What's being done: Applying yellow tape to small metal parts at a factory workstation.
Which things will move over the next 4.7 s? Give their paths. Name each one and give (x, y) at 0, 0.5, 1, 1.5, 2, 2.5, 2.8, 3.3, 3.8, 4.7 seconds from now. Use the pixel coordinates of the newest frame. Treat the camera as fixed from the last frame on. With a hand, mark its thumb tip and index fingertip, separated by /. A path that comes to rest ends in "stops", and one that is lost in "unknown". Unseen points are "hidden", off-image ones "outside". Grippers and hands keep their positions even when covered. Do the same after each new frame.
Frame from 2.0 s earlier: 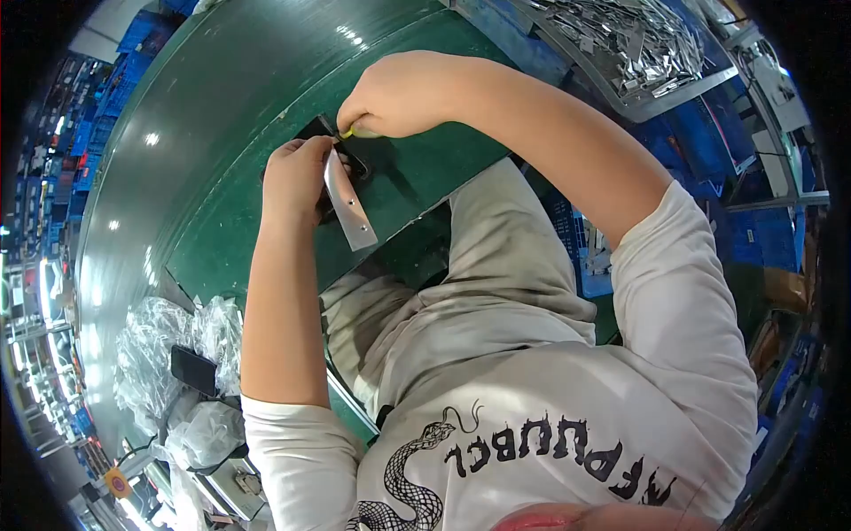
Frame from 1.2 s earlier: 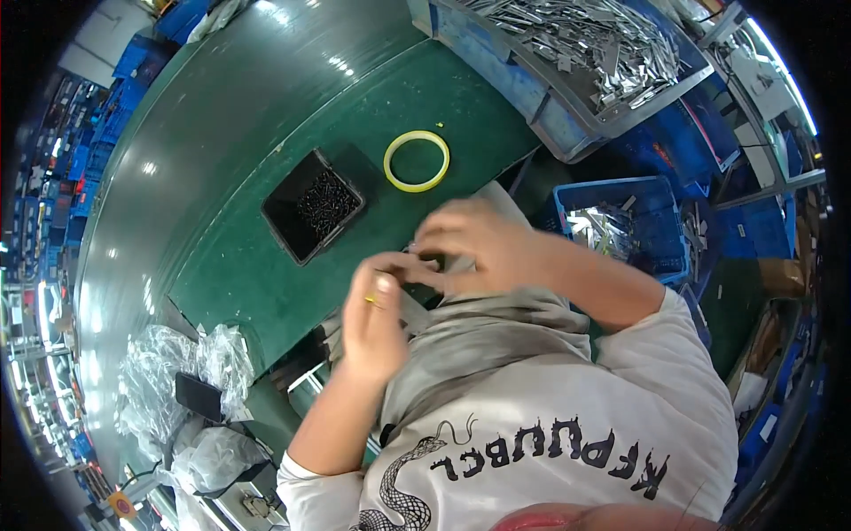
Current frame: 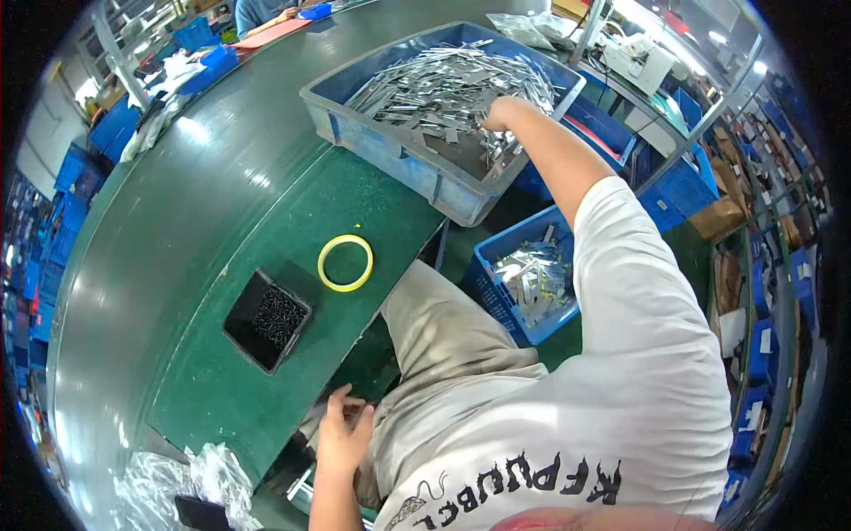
yellow tape roll: (344, 263) (344, 263) (344, 263) (344, 263) (354, 258) (366, 380) (365, 387) (361, 388) (368, 386) (366, 367)
flat metal strip: hidden hidden (489, 109) (381, 401) (357, 422) (346, 436) (339, 438) (344, 438) (354, 434) (376, 434)
left hand: (367, 411)/(349, 388) (363, 411)/(346, 390) (376, 412)/(361, 394) (373, 422)/(375, 400) (377, 422)/(376, 427) (369, 420)/(359, 426) (370, 424)/(355, 423) (366, 423)/(353, 416) (368, 426)/(356, 419) (386, 428)/(376, 423)
right hand: (483, 128)/(499, 124) (490, 123)/(505, 117) (499, 105)/(509, 100) (418, 385)/(396, 387) (360, 288)/(349, 267) (394, 408)/(384, 402) (394, 419)/(379, 412) (394, 419)/(377, 411) (396, 419)/(380, 410) (383, 398)/(358, 389)

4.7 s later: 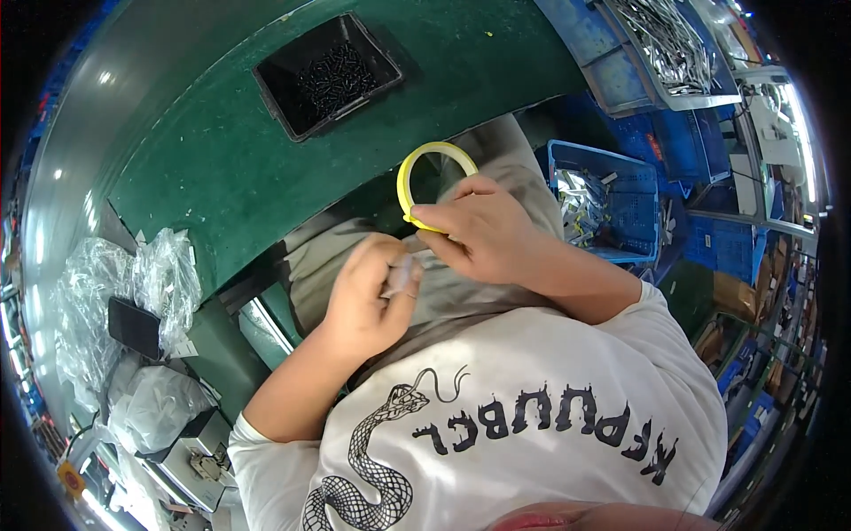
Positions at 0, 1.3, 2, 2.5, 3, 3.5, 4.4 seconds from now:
yellow tape roll: (437, 186) (424, 209) (423, 216) (437, 230) (445, 231) (447, 232) (439, 229)
flat metal strip: (398, 279) (391, 269) (372, 250) (395, 252) (396, 254) (390, 255) (387, 255)
left hand: (412, 276)/(408, 265) (388, 258)/(391, 240) (378, 245)/(385, 234) (392, 246)/(404, 256) (401, 252)/(403, 262) (404, 254)/(401, 261) (406, 262)/(385, 239)
right hand: (426, 236)/(413, 210) (417, 257)/(405, 233) (423, 239)/(417, 227) (427, 243)/(421, 235) (429, 240)/(428, 235) (430, 240)/(430, 234) (418, 246)/(415, 219)

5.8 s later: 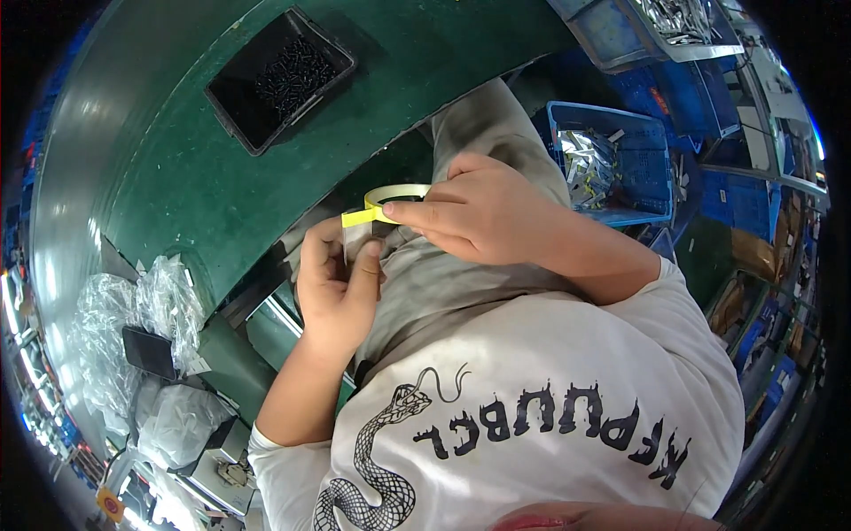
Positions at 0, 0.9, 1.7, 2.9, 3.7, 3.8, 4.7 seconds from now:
yellow tape roll: (403, 203) (409, 194) (418, 203) (379, 7) (379, 5) (382, 8) (361, 20)
flat metal strip: (359, 247) (353, 241) (365, 259) (301, 116) stops
left hand: (373, 246)/(355, 224) (351, 235)/(358, 213) (360, 239)/(365, 217) (296, 37)/(307, 46) (300, 33)/(308, 41) (302, 33)/(311, 43) (286, 41)/(300, 49)
right hand: (426, 230)/(387, 209) (430, 225)/(392, 199) (441, 226)/(398, 221) (339, 8)/(320, 27) (339, 7)/(321, 21) (342, 10)/(323, 25) (345, 16)/(324, 21)

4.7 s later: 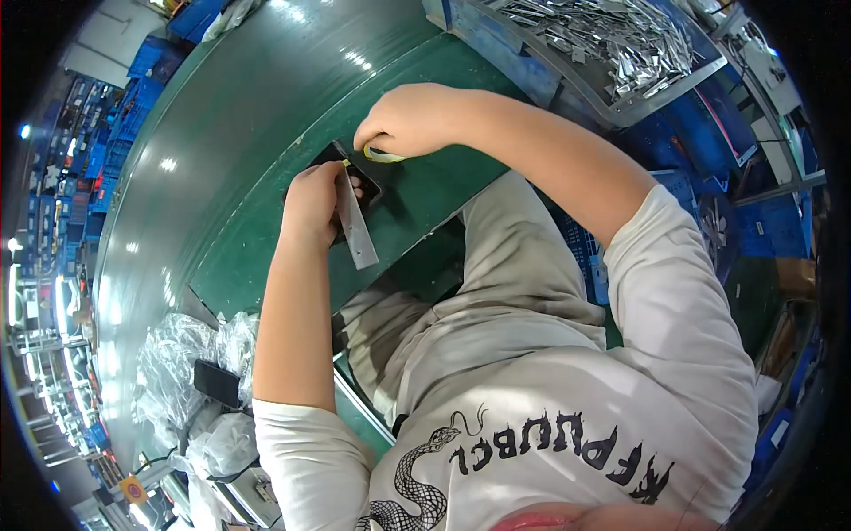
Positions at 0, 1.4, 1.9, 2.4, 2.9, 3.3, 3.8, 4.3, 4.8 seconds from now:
yellow tape roll: (387, 150) (425, 152) (425, 152) (425, 152) (425, 152) (425, 152) (433, 155) (436, 262) (432, 281)
flat metal strip: hidden hidden hidden hidden outside (428, 303) (422, 303) (387, 315) (383, 328)
left hand: (338, 163)/(349, 168) (417, 314)/(415, 289) (424, 311)/(416, 303) (431, 316)/(423, 307) (415, 306)/(409, 306) (438, 334)/(444, 305) (441, 316)/(439, 311) (407, 305)/(401, 300) (407, 323)/(402, 317)
right hand: (376, 146)/(364, 146) (667, 114)/(667, 106) (620, 50)/(618, 46) (618, 63)/(620, 59) (605, 29)/(596, 9) (466, 319)/(444, 313) (449, 185)/(443, 169) (459, 300)/(454, 290) (450, 317)/(448, 310)

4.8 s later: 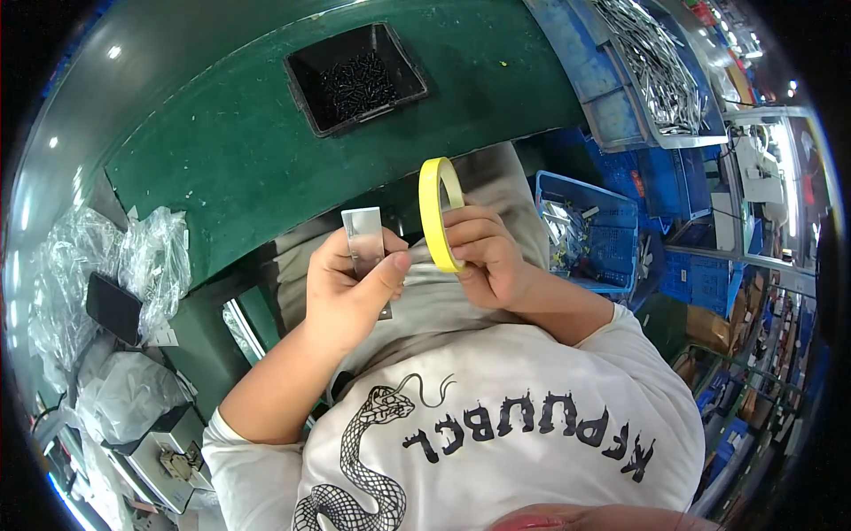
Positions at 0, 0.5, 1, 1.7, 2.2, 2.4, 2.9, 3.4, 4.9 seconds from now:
yellow tape roll: (441, 214) (433, 218) (404, 213) (386, 218) (383, 221) (382, 219) (379, 222) (385, 218) (426, 223)
flat metal strip: (368, 258) (370, 255) (375, 249) (378, 256) (371, 266) (365, 264) (367, 268) (338, 250) (387, 284)
left hand: (404, 256)/(397, 248) (411, 260)/(418, 250) (419, 266)/(419, 258) (410, 264)/(407, 244) (406, 269)/(393, 259) (406, 269)/(395, 258) (405, 271)/(396, 252) (402, 261)/(395, 261) (386, 255)/(385, 248)
right hand: (449, 261)/(455, 252) (443, 269)/(428, 262) (433, 266)/(413, 243) (423, 242)/(388, 232) (416, 258)/(384, 241) (415, 257)/(381, 237) (416, 257)/(378, 241) (426, 265)/(395, 235) (424, 277)/(416, 261)

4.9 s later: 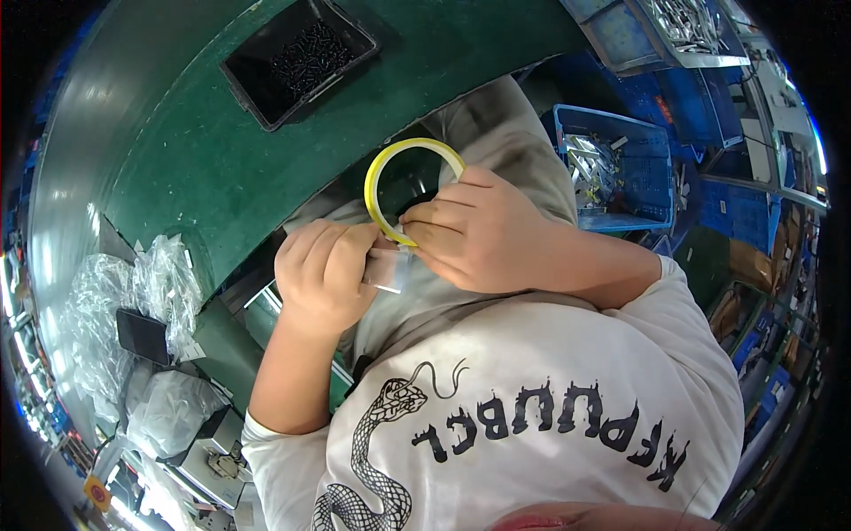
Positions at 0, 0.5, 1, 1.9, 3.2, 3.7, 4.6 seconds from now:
yellow tape roll: (416, 192) (435, 180) (411, 234) (435, 226) (438, 197) (423, 179) (427, 175)
flat metal strip: (383, 268) (365, 226) (359, 217) (390, 227) (378, 226) (364, 215) (369, 235)
left hand: (379, 235)/(372, 230) (392, 249)/(386, 242) (387, 246)/(383, 240) (393, 222)/(398, 218) (401, 234)/(377, 204) (366, 211)/(369, 200) (370, 213)/(372, 201)
right hand: (428, 250)/(414, 235) (431, 218)/(412, 205) (430, 237)/(423, 231) (425, 213)/(435, 211) (421, 220)/(419, 192) (446, 208)/(414, 175) (444, 206)/(410, 180)

